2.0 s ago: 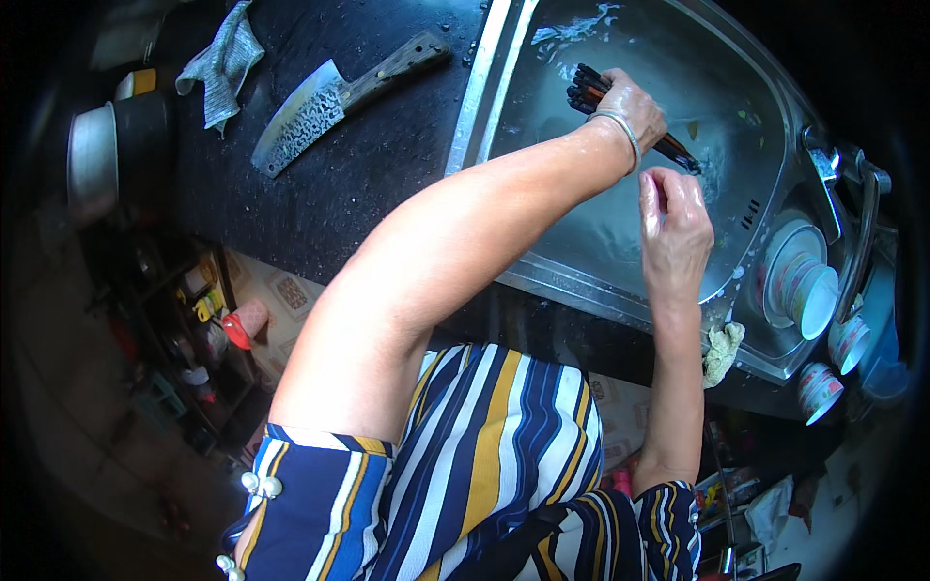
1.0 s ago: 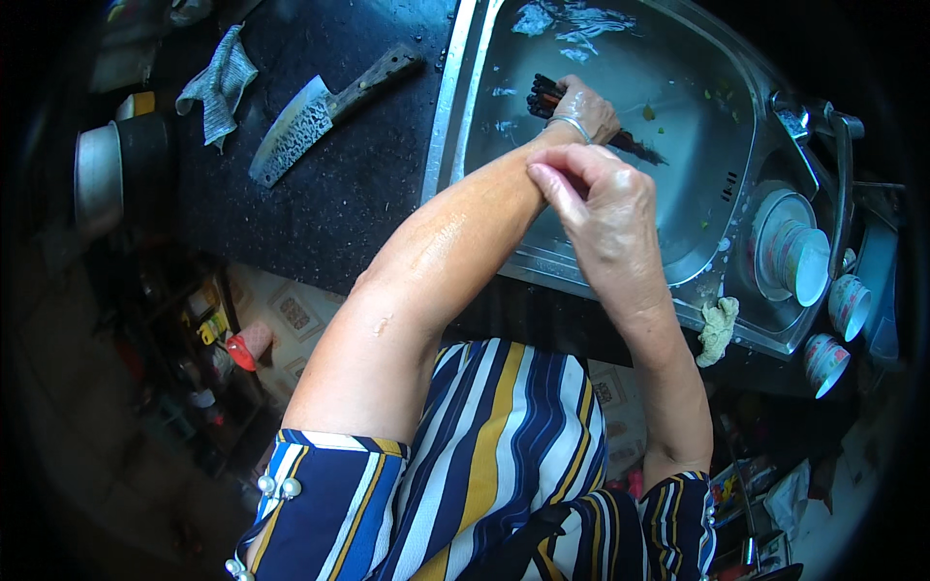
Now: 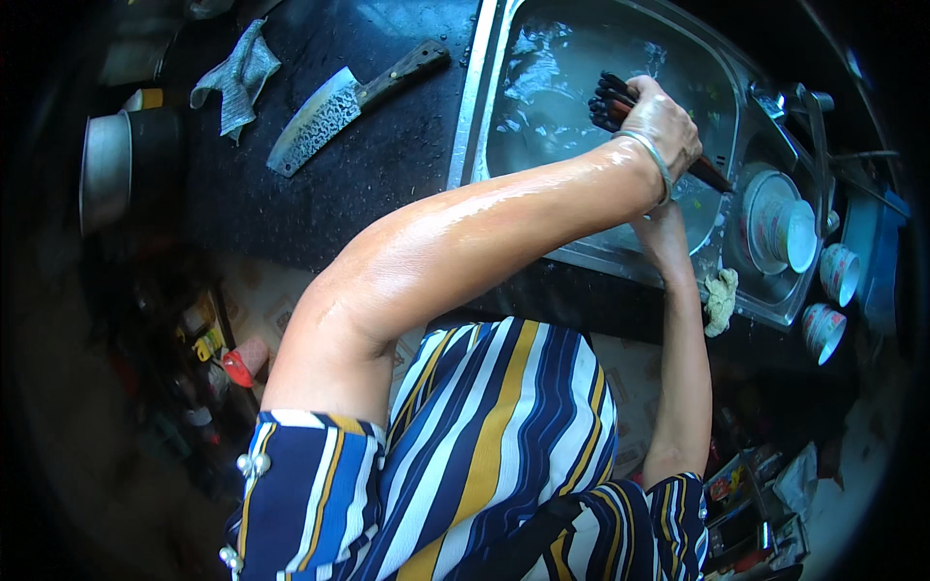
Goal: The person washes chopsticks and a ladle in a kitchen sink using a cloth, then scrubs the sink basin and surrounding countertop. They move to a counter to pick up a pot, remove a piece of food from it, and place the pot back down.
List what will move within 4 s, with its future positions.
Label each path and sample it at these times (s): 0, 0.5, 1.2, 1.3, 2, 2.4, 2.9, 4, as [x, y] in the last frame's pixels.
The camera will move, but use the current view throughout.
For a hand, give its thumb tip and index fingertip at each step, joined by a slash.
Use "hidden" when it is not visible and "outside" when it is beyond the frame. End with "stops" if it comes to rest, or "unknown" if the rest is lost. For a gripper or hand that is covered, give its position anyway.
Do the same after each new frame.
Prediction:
bundle of dark chopsticks: [661, 141] [717, 217] [728, 204] [690, 179] [606, 165] [677, 196] [706, 235] [715, 228]
pale yellow dishcloth: [719, 299] [719, 299] [719, 299] [719, 299] [717, 276] [777, 282] [792, 163] [788, 180]
left hand: [649, 156]/[655, 130] [651, 175]/[643, 153] [641, 237]/[651, 197] [627, 240]/[625, 207] [578, 239]/[565, 230] [639, 265]/[629, 258] [656, 319]/[662, 280] [691, 301]/[691, 207]
right hand: [618, 203]/[628, 183] [779, 193]/[762, 205] [762, 222]/[739, 192] [773, 247]/[757, 196] [709, 291]/[725, 274] [804, 282]/[787, 257] [790, 159]/[796, 166] [782, 150]/[790, 151]

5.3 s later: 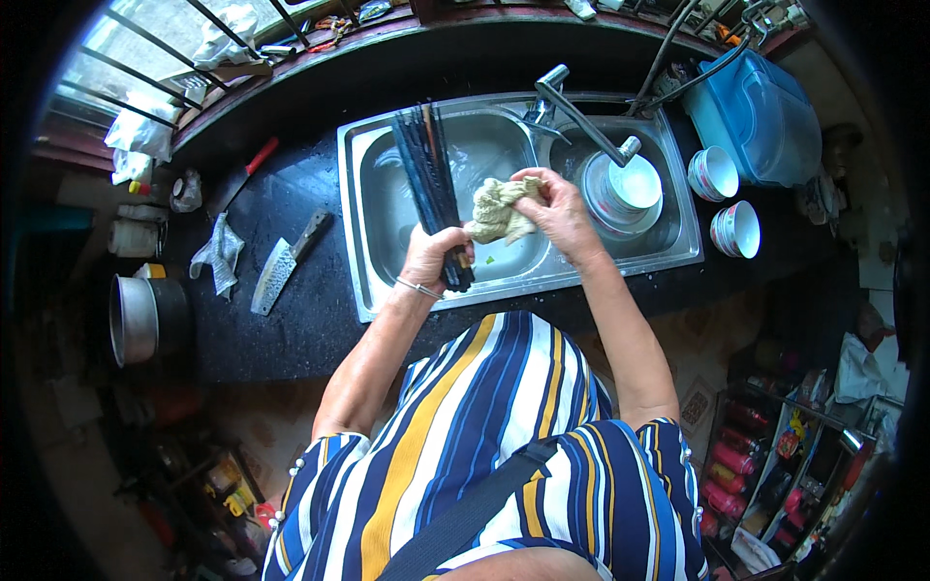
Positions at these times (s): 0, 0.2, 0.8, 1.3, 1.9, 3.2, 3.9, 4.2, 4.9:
bundle of dark chopsticks: [433, 196] [417, 185] [500, 195] [418, 176] [472, 108] [490, 216] [517, 229] [502, 226] [489, 231]
pale yellow dishcloth: [503, 208] [492, 221] [511, 248] [494, 238] [482, 246] [501, 189] [554, 130] [491, 216] [520, 144]
left hand: [469, 230]/[467, 221] [448, 225]/[444, 193] [497, 267]/[491, 235] [445, 228]/[444, 217] [493, 178]/[484, 166] [500, 242]/[512, 257] [544, 298]/[534, 268] [512, 272]/[538, 270] [513, 281]/[490, 266]
right hand: [518, 204]/[513, 182] [527, 224]/[515, 188] [511, 216]/[502, 193] [529, 218]/[516, 218] [495, 221]/[457, 214] [482, 185]/[454, 192] [540, 125]/[504, 125] [506, 199]/[472, 215] [482, 141]/[477, 140]

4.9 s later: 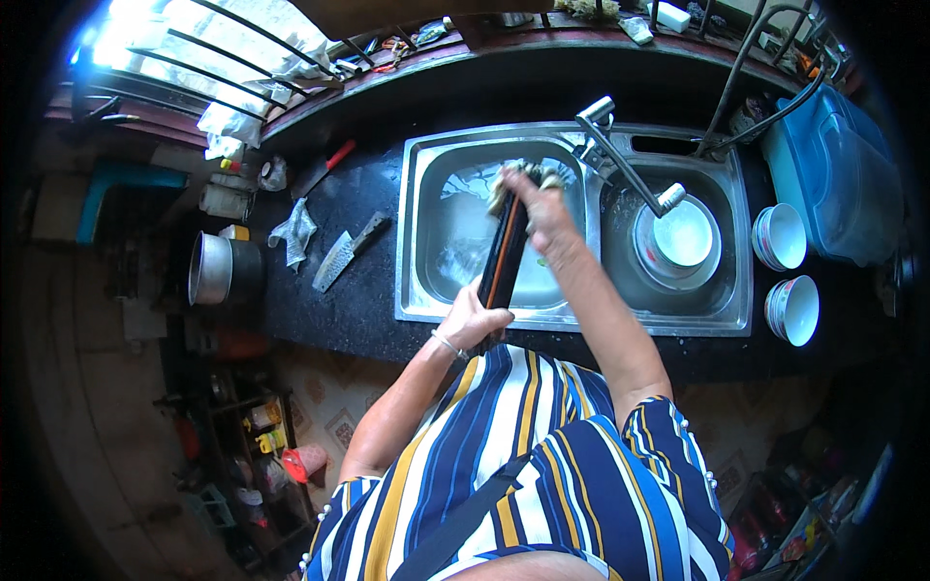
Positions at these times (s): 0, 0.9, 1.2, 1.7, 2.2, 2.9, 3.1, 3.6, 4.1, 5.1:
bundle of dark chopsticks: [501, 264] [463, 267] [473, 270] [504, 272] [482, 275] [489, 291] [478, 295] [438, 262] [465, 263] [469, 274]
pale yellow dishcloth: [526, 186] [528, 174] [443, 251] [533, 220] [511, 179] [495, 214] [477, 227] [530, 157] [449, 189] [497, 285]
left hand: [516, 317]/[502, 297] [483, 326]/[487, 309] [476, 316]/[496, 322] [517, 311]/[500, 272] [502, 304]/[508, 302] [505, 324]/[499, 322] [496, 322]/[497, 311] [463, 317]/[468, 293] [486, 304]/[499, 291] [489, 300]/[496, 303]
right hand: [504, 177]/[506, 173] [550, 149]/[519, 150] [472, 239]/[458, 242] [485, 213]/[495, 213] [478, 200]/[493, 217] [497, 199]/[486, 210] [481, 235]/[473, 235] [547, 150]/[519, 138] [445, 209]/[446, 221] [461, 239]/[474, 257]

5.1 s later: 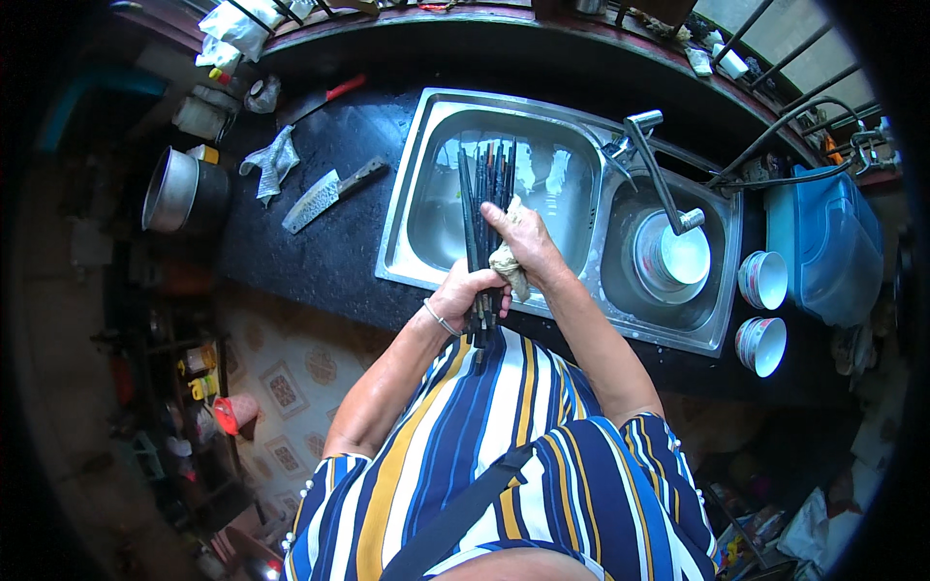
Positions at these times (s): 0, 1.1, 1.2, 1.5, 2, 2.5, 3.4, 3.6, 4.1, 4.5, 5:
bundle of dark chopsticks: [485, 244] [471, 199] [468, 196] [483, 211] [464, 268] [438, 215] [476, 249] [495, 251] [509, 264] [600, 261] [620, 249]
pale yellow dishcloth: [510, 261] [478, 253] [479, 253] [527, 245] [509, 290] [553, 257] [475, 218] [506, 236] [584, 231] [645, 355] [645, 371]
single dark chopstick: hidden hidden hidden hidden hidden [530, 253] hidden hidden hidden hidden [547, 182]
left hand: [505, 276]/[509, 281] [447, 243]/[476, 233] [447, 241]/[477, 232] [449, 254]/[444, 227] [460, 253]/[477, 243] [434, 262]/[427, 252] [481, 288]/[478, 300] [492, 301]/[496, 300] [498, 304]/[502, 300] [604, 283]/[590, 279] [524, 224]/[521, 196]
right hand: [484, 206]/[489, 227] [447, 244]/[447, 225] [447, 246]/[447, 228] [500, 262]/[501, 252] [493, 304]/[480, 294] [567, 239]/[543, 237] [547, 210]/[497, 193] [514, 223]/[510, 217] [620, 210]/[594, 206] [688, 350]/[667, 331] [685, 370]/[664, 355]

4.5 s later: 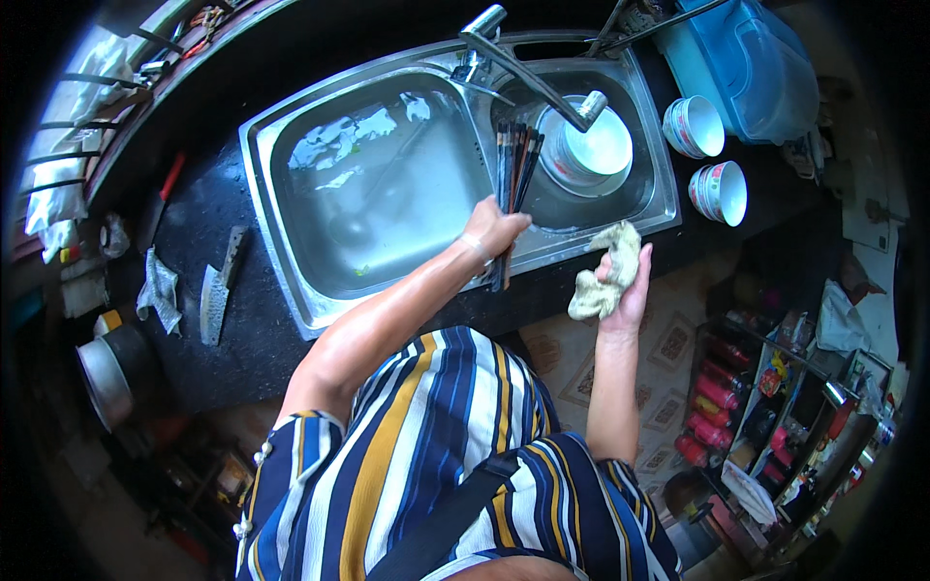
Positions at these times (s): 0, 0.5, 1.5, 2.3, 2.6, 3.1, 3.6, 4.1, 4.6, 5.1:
bundle of dark chopsticks: [509, 200] [527, 169] stops
pale yellow dishcloth: [607, 272] [615, 288] [574, 275] [551, 284] [484, 237] [514, 192] [627, 289] [612, 302] [576, 294] [520, 280]
single dark chopstick: hidden [412, 141] [437, 139] [447, 166] [438, 197] [389, 230] [552, 176] hidden hidden hidden
metal ladle: hidden hidden hidden hidden hidden hidden hidden hidden [356, 153] [373, 233]
left hand: [525, 218]/[508, 220] [412, 197]/[394, 170] [436, 190]/[434, 175] [431, 195]/[428, 194] [427, 212]/[421, 213] [361, 255]/[362, 248] [527, 169]/[530, 163] [410, 177]/[411, 169] [348, 175]/[341, 166] [340, 276]/[337, 266]
right hand: [651, 245]/[619, 237] [657, 267]/[628, 262] [611, 243]/[580, 248] [580, 250]/[555, 248] [509, 208]/[484, 201] [534, 166]/[526, 160] [662, 283]/[650, 262] [649, 291]/[633, 275] [610, 274]/[591, 260] [532, 254]/[519, 244]

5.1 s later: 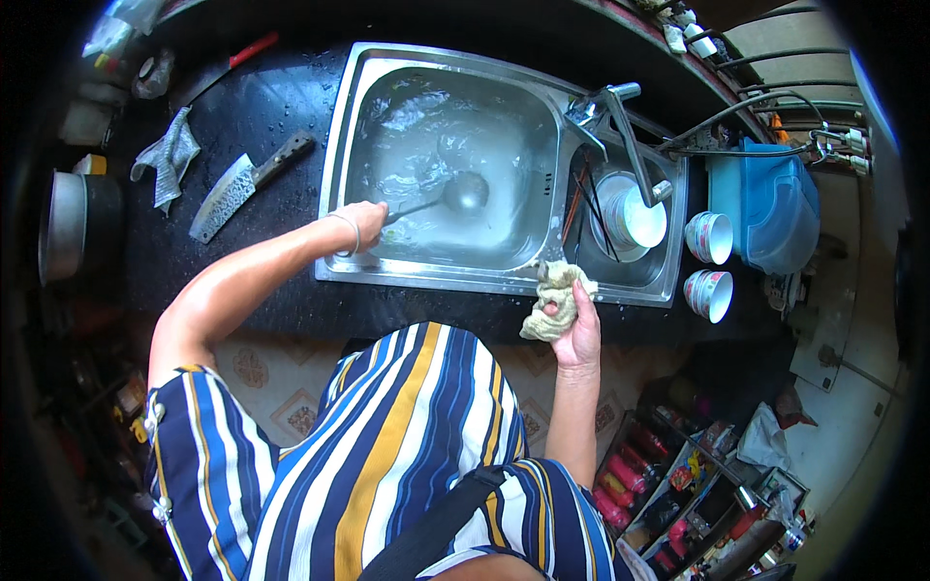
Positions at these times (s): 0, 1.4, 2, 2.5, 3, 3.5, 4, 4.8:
pale yellow dishcloth: [557, 301] [531, 140] [521, 112] [460, 167] [508, 142] [526, 141] [511, 210] [539, 234]
metal ladle: [424, 206] [492, 217] [506, 202] [490, 156] [519, 207] [427, 190] [447, 221] [514, 191]
left hand: [374, 231]/[373, 221] [436, 320]/[420, 313] [488, 301]/[470, 300] [477, 254]/[462, 259] [497, 285]/[492, 301] [378, 283]/[364, 278] [358, 306]/[358, 297] [456, 267]/[453, 245]
right hand: [576, 283]/[566, 271] [539, 122]/[523, 109] [536, 100]/[518, 90] [479, 141]/[451, 147] [536, 111]/[508, 99] [509, 134]/[516, 116] [506, 129]/[479, 136] [537, 220]/[524, 218]

